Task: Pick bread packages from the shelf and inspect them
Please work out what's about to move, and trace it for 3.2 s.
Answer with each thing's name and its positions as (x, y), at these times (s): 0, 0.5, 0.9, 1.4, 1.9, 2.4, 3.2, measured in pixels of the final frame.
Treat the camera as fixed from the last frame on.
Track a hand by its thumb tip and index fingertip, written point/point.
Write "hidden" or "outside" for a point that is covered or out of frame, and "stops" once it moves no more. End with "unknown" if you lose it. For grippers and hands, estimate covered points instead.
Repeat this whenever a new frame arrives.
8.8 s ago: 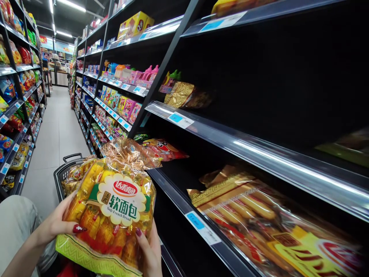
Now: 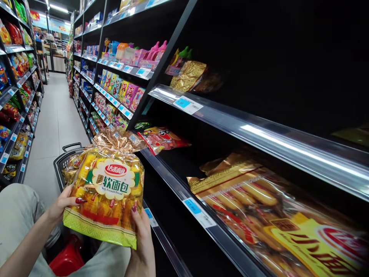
yellow-green bag of soft French bread: (107, 194) (110, 190) (97, 181) (88, 183) (97, 193) (96, 193) (36, 151)
left hand: (83, 200)/(88, 186) (84, 189)/(81, 167) (78, 199)/(85, 181) (67, 184)/(69, 173) (77, 192)/(81, 176) (76, 192)/(80, 177) (39, 159)/(25, 148)
right hand: (132, 205)/(129, 194) (131, 203)/(131, 190) (79, 206)/(88, 187) (126, 197)/(133, 189) (125, 200)/(119, 195) (125, 201)/(120, 196) (119, 196)/(118, 197)

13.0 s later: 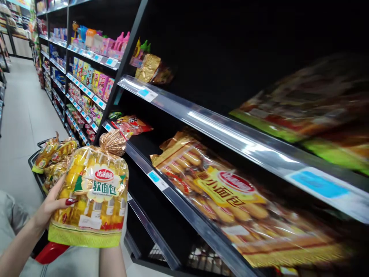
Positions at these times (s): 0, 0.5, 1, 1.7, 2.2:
yellow-green bag of soft French bread: (92, 195) (88, 185) (71, 189) (67, 192) (72, 188)
left hand: (73, 197)/(71, 168) (65, 191)/(66, 164) (42, 187)/(51, 170) (44, 186)/(50, 173) (57, 187)/(54, 163)

